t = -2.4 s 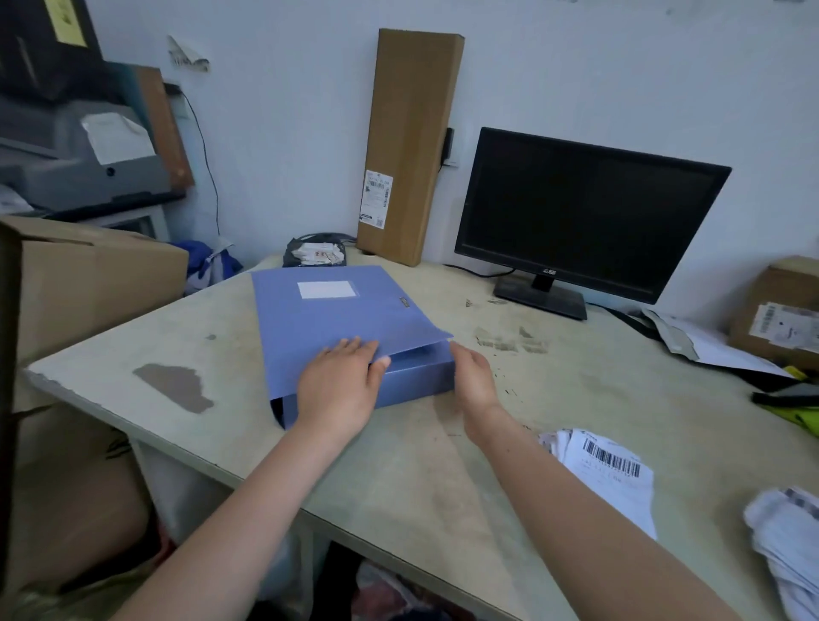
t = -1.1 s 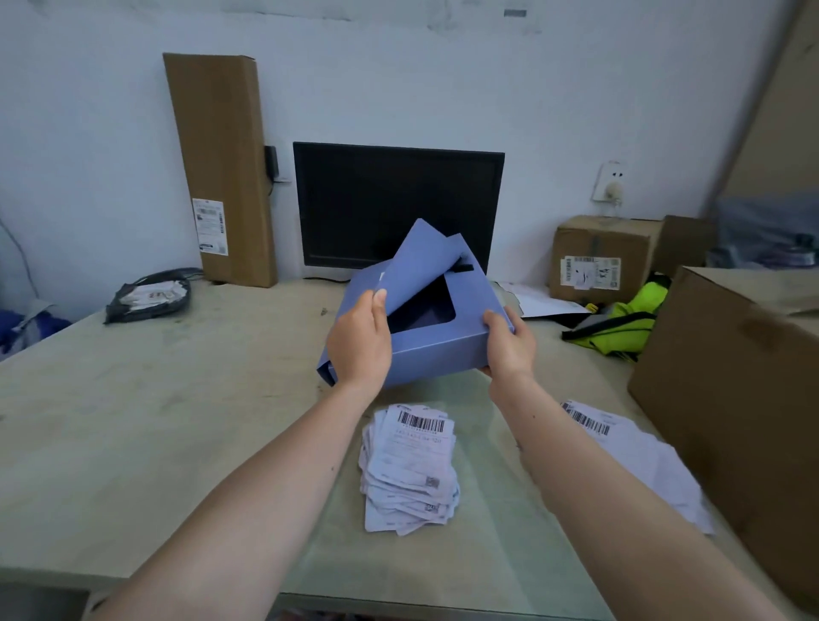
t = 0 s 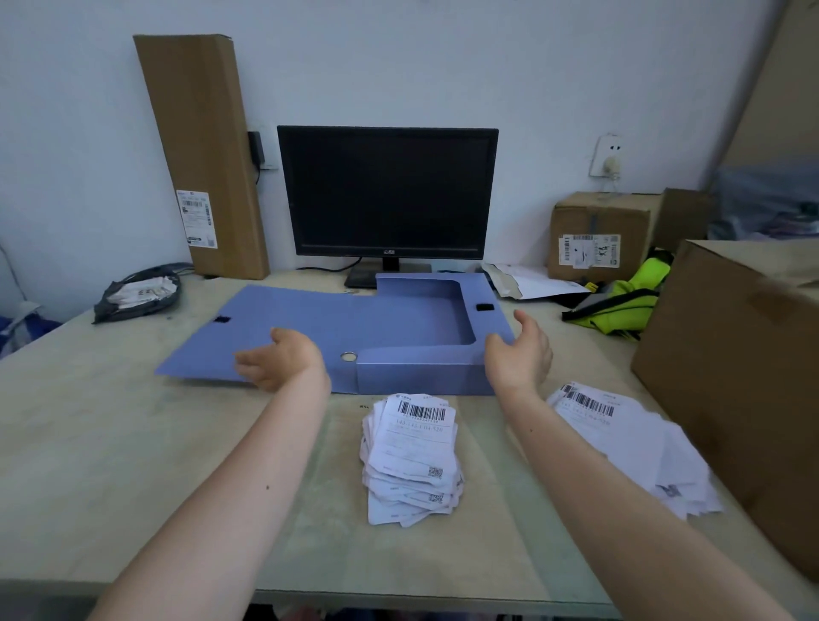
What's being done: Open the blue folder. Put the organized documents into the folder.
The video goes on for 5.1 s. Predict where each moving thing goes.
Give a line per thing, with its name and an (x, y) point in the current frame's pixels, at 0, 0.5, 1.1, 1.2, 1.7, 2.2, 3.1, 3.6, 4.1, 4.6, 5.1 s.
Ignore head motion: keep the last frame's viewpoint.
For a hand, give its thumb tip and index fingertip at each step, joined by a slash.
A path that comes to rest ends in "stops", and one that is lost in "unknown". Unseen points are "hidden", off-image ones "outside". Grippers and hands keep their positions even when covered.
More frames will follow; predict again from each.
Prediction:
stack of white shipping slips: (636, 446) (636, 446) (582, 440) (581, 444) (581, 458) (590, 422) (555, 413) (546, 425) (565, 401) (563, 411) (552, 410)
left hand: (268, 334)/(239, 354) (511, 363)/(507, 334) (579, 444)/(568, 410) (578, 448)/(565, 412) (578, 474)/(580, 409) (576, 450)/(538, 370) (564, 445)/(526, 378) (544, 437)/(548, 391) (574, 455)/(547, 373) (572, 441)/(588, 394) (570, 441)/(545, 372)
right hand: (499, 337)/(521, 312) (577, 385)/(591, 349) (645, 450)/(679, 427) (643, 455)/(676, 426) (632, 475)/(655, 416) (644, 449)/(680, 396) (627, 424)/(604, 362) (584, 398)/(561, 357) (622, 375)/(616, 373) (598, 370)/(630, 355) (622, 364)/(614, 365)

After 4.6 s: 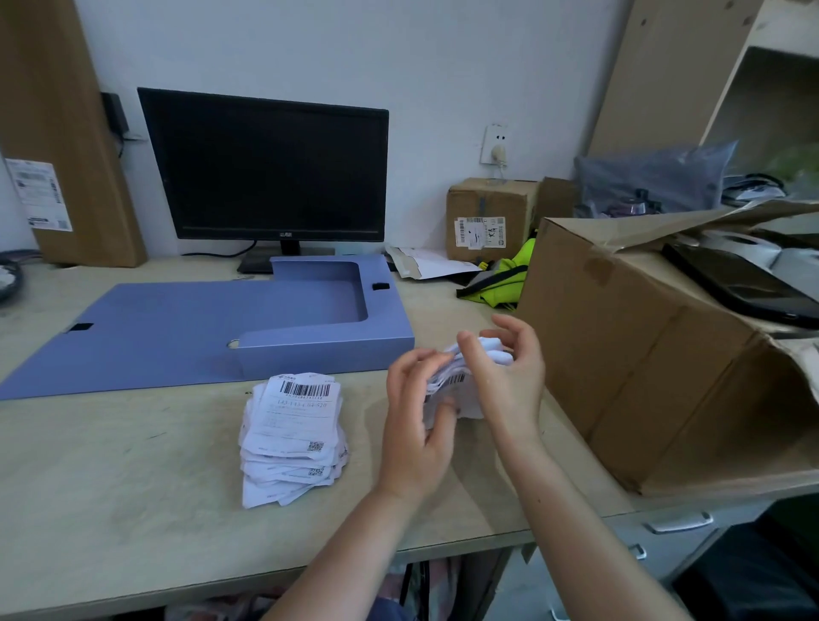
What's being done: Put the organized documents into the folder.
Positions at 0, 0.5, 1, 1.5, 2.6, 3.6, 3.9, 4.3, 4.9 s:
stack of white shipping slips: (458, 380) (449, 381) (445, 403) (450, 391) (457, 401) (449, 401) (435, 381) (353, 296) (314, 305)
left hand: (442, 400)/(453, 355) (441, 400)/(416, 338) (410, 365)/(406, 353) (434, 352)/(425, 358) (437, 356)/(429, 356) (412, 415)/(421, 375) (414, 381)/(405, 362) (322, 284)/(318, 274) (284, 294)/(296, 283)
right hand: (464, 333)/(491, 318) (485, 327)/(480, 328) (461, 345)/(465, 346) (463, 337)/(482, 329) (490, 356)/(492, 339) (496, 336)/(480, 369) (473, 351)/(453, 340) (393, 273)/(374, 251) (346, 289)/(333, 282)

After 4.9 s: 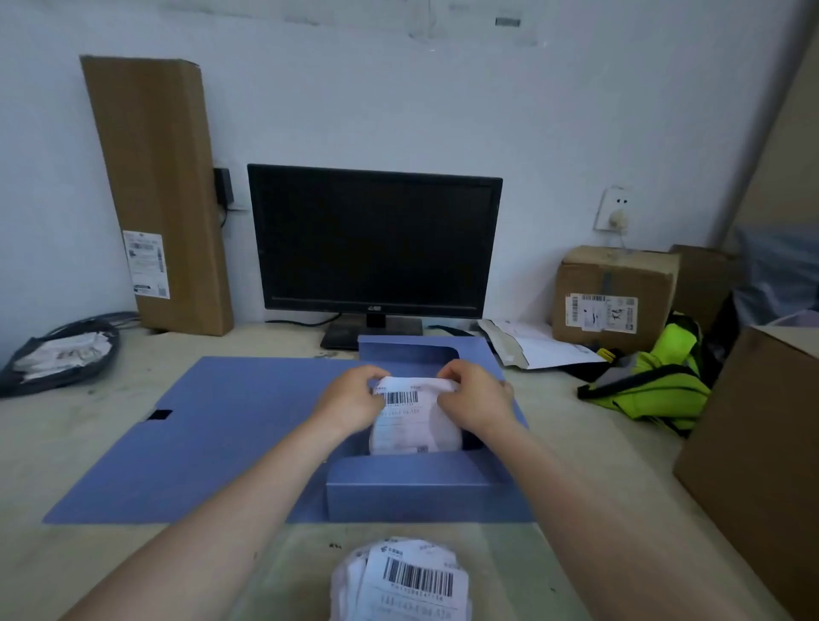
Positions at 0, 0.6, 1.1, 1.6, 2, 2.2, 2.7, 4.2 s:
blue box folder: (335, 435) (360, 422) (344, 446) stops
stack of white shipping slips: (415, 416) (463, 444) (465, 474) stops
stack of white shipping slips: (402, 586) (402, 586) (402, 586) outside (404, 620) (406, 589) (421, 563) (418, 569)
left hand: (378, 396)/(391, 381) (454, 444)/(452, 442) (406, 447)/(430, 414) outside/(359, 540) outside/(334, 538) outside/(315, 536) outside/(367, 532) (415, 616)/(371, 515)
right hand: (452, 393)/(436, 382) (499, 383)/(483, 365) (468, 453)/(455, 433) outside/(442, 532) outside/(446, 542) outside/(457, 536) outside/(460, 506) (438, 513)/(441, 488)

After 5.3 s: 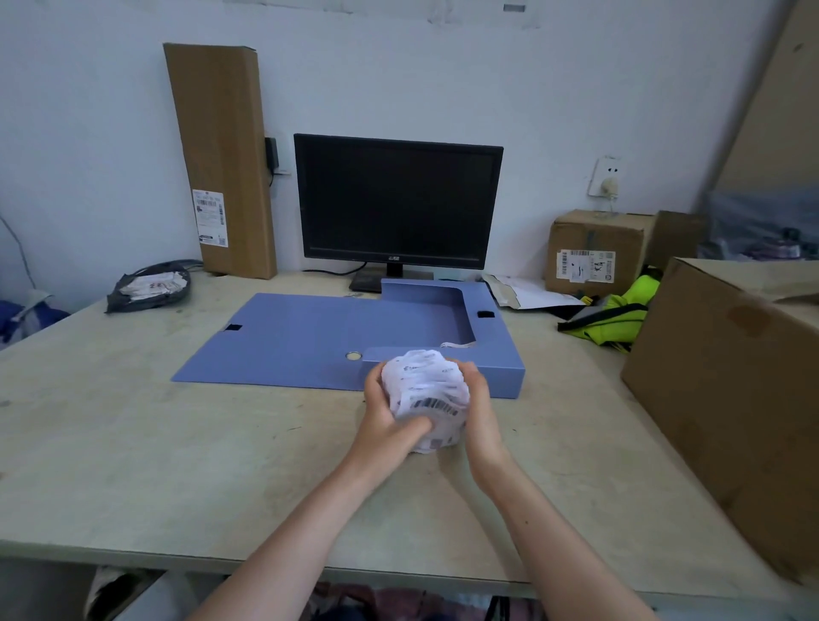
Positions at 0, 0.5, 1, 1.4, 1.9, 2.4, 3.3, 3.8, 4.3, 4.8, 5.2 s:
stack of white shipping slips: (427, 398) (428, 414) (428, 413) (426, 412) (426, 415) (426, 419) (420, 413) (404, 392) (405, 396) (423, 414) (431, 342)
left hand: (425, 420)/(403, 365) (407, 366)/(400, 357) (404, 365)/(398, 353) (394, 368)/(399, 351) (391, 362)/(405, 348) (401, 381)/(407, 360) (404, 406)/(406, 382) (388, 387)/(420, 380) (386, 388)/(393, 378) (395, 412)/(402, 392) (407, 339)/(410, 327)
right hand: (461, 365)/(426, 376) (434, 361)/(442, 356) (443, 368)/(451, 351) (452, 369)/(446, 350) (449, 358)/(439, 355) (447, 363)/(433, 374) (445, 360)/(422, 378) (436, 371)/(422, 374) (437, 360)/(421, 374) (441, 403)/(438, 376) (451, 326)/(446, 309)

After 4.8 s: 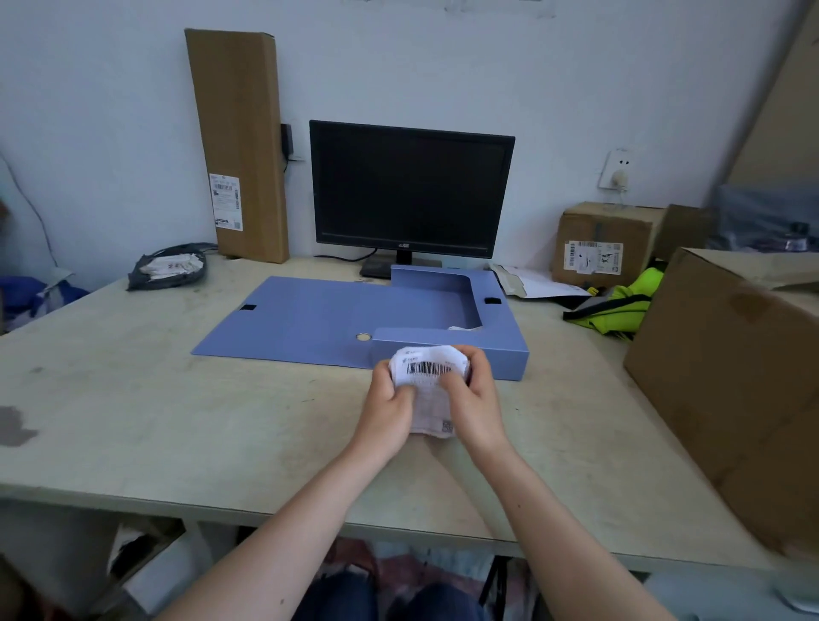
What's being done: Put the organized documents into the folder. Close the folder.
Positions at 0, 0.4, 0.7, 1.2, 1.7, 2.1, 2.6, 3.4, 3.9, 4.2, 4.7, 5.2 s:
blue box folder: (384, 320) (384, 320) (384, 320) (384, 320) (373, 321) (374, 321) (377, 322) (380, 316) (380, 310) (380, 311) (382, 293) (382, 305)
stack of white shipping slips: (430, 388) (440, 321) (440, 285) (442, 282) (446, 315) (456, 328) (462, 330) (472, 327) (468, 331) (471, 330) (467, 317) (467, 317)
left hand: (404, 386)/(411, 367) (417, 318)/(419, 307) (418, 282)/(425, 273) (421, 282)/(428, 275) (426, 321)/(430, 314) (441, 331)/(437, 338) (448, 343)/(445, 332) (475, 340)/(460, 331) (465, 337)/(469, 334) (473, 346)/(471, 335) (445, 307)/(437, 311) (263, 292)/(248, 297)
right hand: (448, 378)/(446, 353) (459, 307)/(454, 290) (453, 273)/(452, 260) (455, 277)/(453, 268) (487, 281)/(481, 286) (497, 281)/(485, 291) (495, 285)/(484, 293) (495, 287)/(484, 290) (493, 286)/(485, 285) (492, 286)/(484, 288) (474, 269)/(470, 266) (314, 266)/(319, 268)

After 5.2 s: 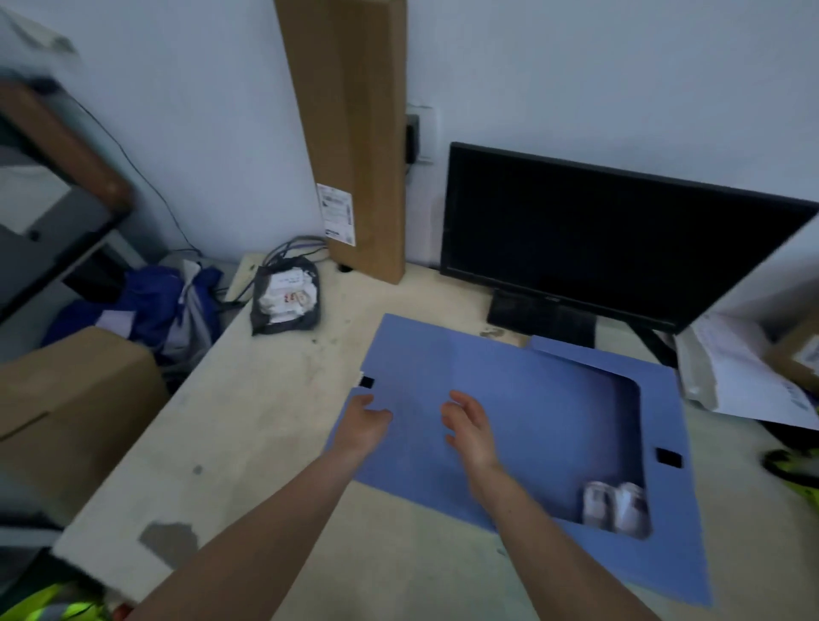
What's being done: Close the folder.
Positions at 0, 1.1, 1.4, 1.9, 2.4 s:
blue box folder: (518, 442) (564, 448) (602, 462) (611, 457) (606, 454)
left hand: (386, 417)/(368, 399) (435, 361)/(458, 393) (569, 399)/(597, 436) (635, 435)/(658, 463) (635, 437)/(651, 461)
right hand: (444, 406)/(448, 394) (469, 358)/(476, 341) (635, 408)/(628, 399) (681, 451)/(683, 459) (682, 456)/(695, 465)

